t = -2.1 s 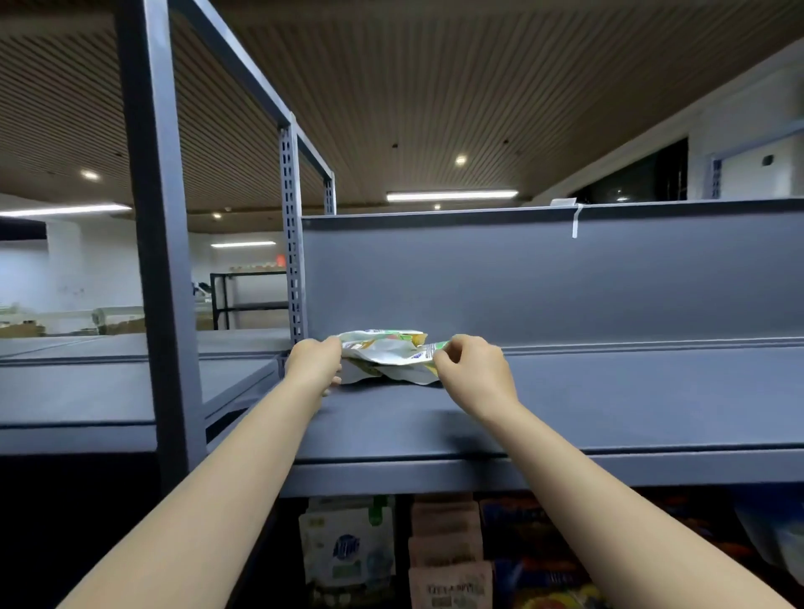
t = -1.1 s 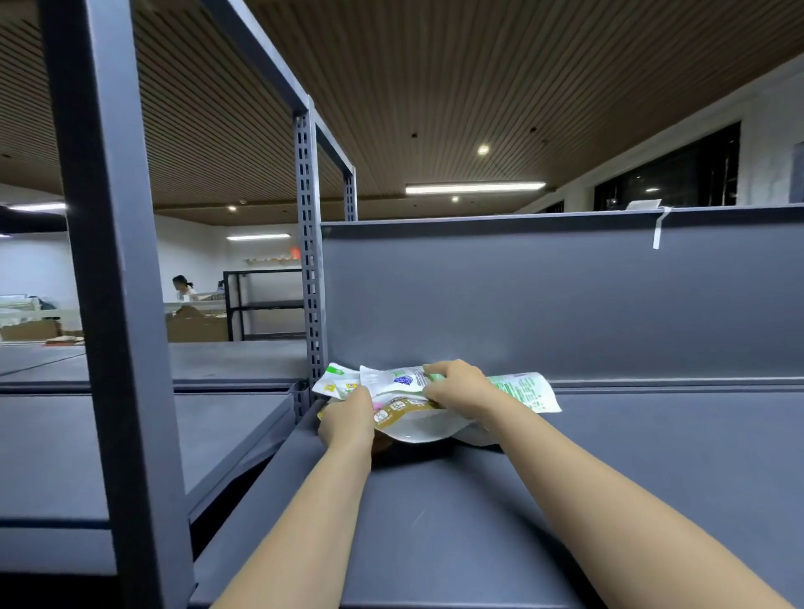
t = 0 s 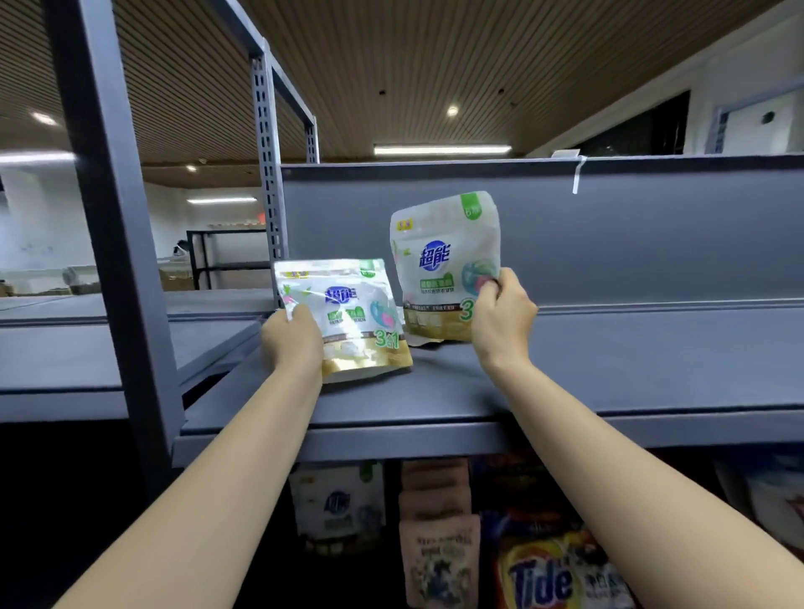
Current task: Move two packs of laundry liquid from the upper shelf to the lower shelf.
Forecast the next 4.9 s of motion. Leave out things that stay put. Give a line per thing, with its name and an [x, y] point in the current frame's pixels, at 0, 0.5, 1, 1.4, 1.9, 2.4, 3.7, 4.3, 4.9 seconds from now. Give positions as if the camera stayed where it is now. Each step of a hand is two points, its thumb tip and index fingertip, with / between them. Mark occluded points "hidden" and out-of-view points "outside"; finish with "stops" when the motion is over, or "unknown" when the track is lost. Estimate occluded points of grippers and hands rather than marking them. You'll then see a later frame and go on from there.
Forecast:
white and green laundry pouch: [344, 319] [319, 348] [315, 566] [317, 604] [324, 551] [329, 519] [330, 488] stops
white and green laundry pouch: [446, 267] [507, 322] [471, 487] [448, 588] [362, 591] [342, 592] [340, 544] stops
left hand: [294, 314]/[310, 323] [255, 374]/[263, 400] [246, 579]/[249, 598] outside unknown
right hand: [494, 282]/[486, 294] [576, 350]/[562, 355] [550, 492]/[572, 543] [518, 566]/[521, 581] [409, 607]/[412, 594] [385, 603]/[381, 578] [367, 568]/[380, 552] [383, 603]/[383, 579] [438, 536]/[432, 511]

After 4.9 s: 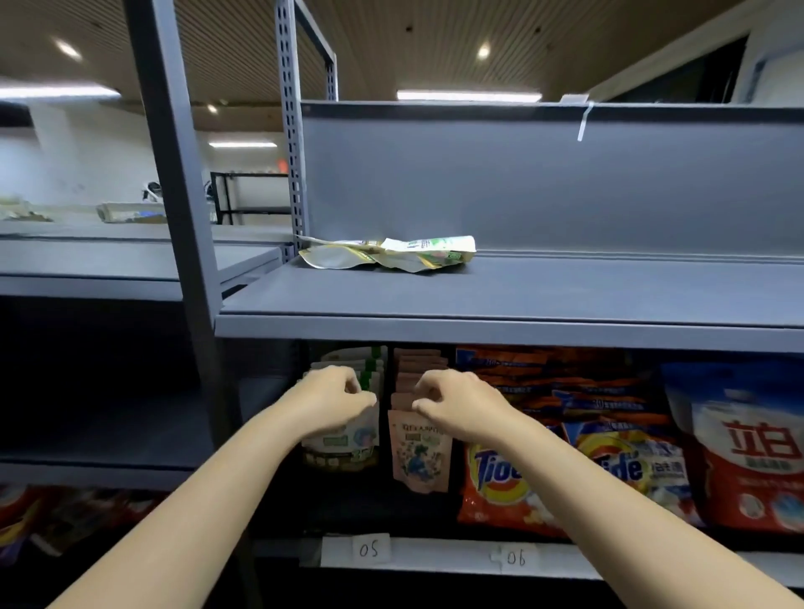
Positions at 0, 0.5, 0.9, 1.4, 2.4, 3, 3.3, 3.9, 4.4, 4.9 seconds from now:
white and green laundry pouch: [342, 244] [342, 244] [347, 243] [351, 248] [338, 214] [378, 231] [350, 226] [342, 402] [330, 455] [330, 417]
white and green laundry pouch: [428, 246] [428, 246] [413, 245] [432, 250] [467, 219] [480, 238] [507, 237] [483, 309] [415, 434] [363, 487]
left hand: [376, 391]/[362, 400] [345, 245]/[340, 258] [319, 242]/[314, 245] [323, 241]/[314, 228] [298, 208]/[304, 172] [335, 228]/[350, 243] [284, 225]/[312, 234] [276, 380]/[302, 392] [288, 455]/[292, 455] [302, 435]/[314, 436]
right hand: [411, 396]/[410, 384] [424, 280]/[421, 288] [431, 246]/[429, 239] [417, 257]/[423, 252] [491, 196]/[477, 201] [513, 240]/[507, 248] [560, 242]/[543, 260] [557, 318]/[551, 344] [457, 422]/[445, 429] [381, 465]/[381, 453]

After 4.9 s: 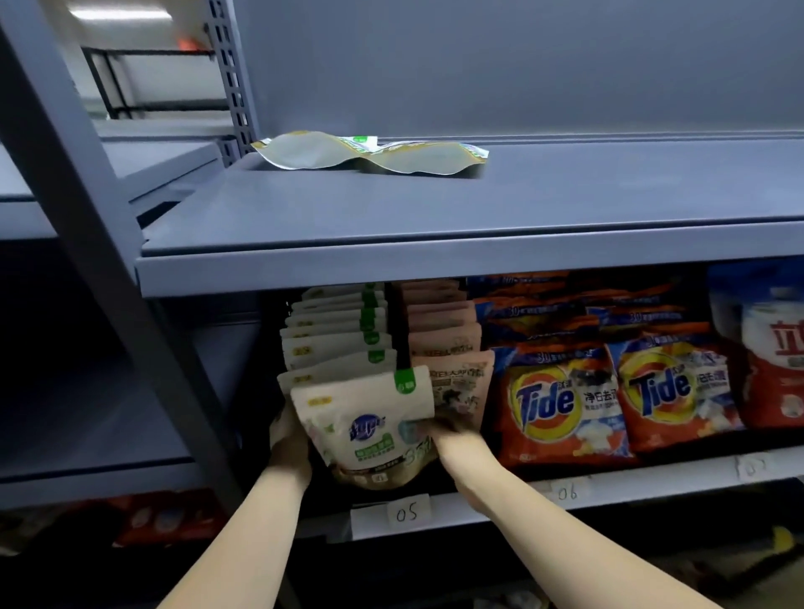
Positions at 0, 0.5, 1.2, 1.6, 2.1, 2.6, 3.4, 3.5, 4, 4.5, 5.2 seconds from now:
white and green laundry pouch: [369, 429] [349, 417] [342, 406] [340, 405] [328, 388] stops
white and green laundry pouch: [314, 151] [314, 151] [314, 151] [314, 151] [314, 151] [314, 151] [331, 145] [330, 148] [326, 151] [340, 76] [290, 98]
white and green laundry pouch: [425, 157] [425, 157] [425, 157] [425, 157] [425, 157] [425, 157] [430, 151] [425, 151] [442, 113] [487, 69] [549, 183]
left hand: [301, 399]/[315, 398] [293, 435]/[294, 434] [339, 438]/[310, 416] [340, 437]/[289, 431] [347, 433]/[316, 422] [410, 252]/[401, 298] [303, 110]/[296, 110] [301, 111]/[295, 127] [298, 130]/[271, 130] [295, 75]/[300, 75] [239, 159]/[229, 200]
right hand: [412, 426]/[408, 410] [383, 427]/[375, 408] [378, 427]/[383, 404] [394, 444]/[396, 425] [431, 430]/[426, 406] [512, 263]/[507, 280] [473, 126]/[492, 148] [459, 132]/[481, 150] [471, 147]/[473, 134] [534, 91]/[533, 99] [649, 192]/[648, 237]

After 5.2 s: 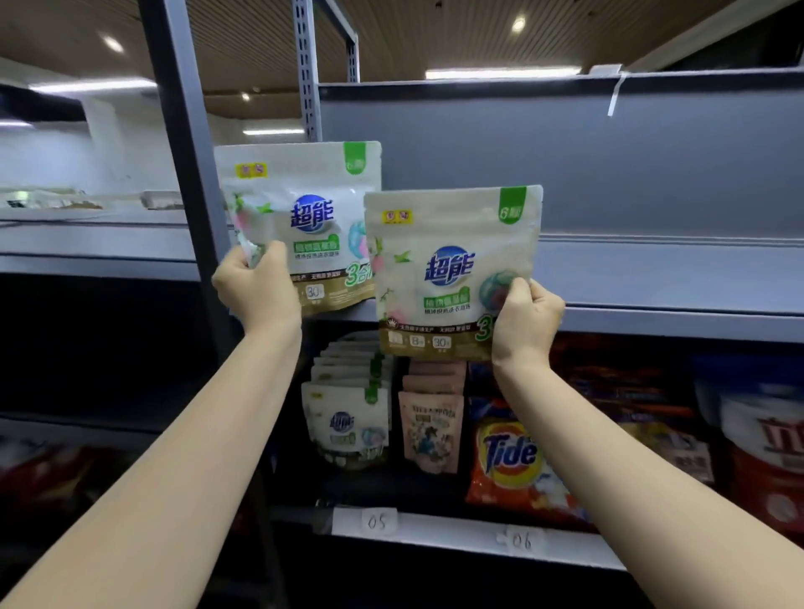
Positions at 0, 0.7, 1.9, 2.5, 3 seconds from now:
white and green laundry pouch: [305, 229] [308, 390] [345, 463] [355, 464] [355, 455]
white and green laundry pouch: [452, 272] [416, 410] [346, 414] stops
left hand: [279, 253]/[268, 271] [271, 394]/[267, 394] [311, 457]/[315, 442] [334, 483]/[309, 446] [330, 475]/[314, 450]
right hand: [510, 282]/[503, 308] [444, 419]/[449, 417] [387, 478]/[381, 470] [367, 478]/[375, 466] [368, 472]/[377, 457]

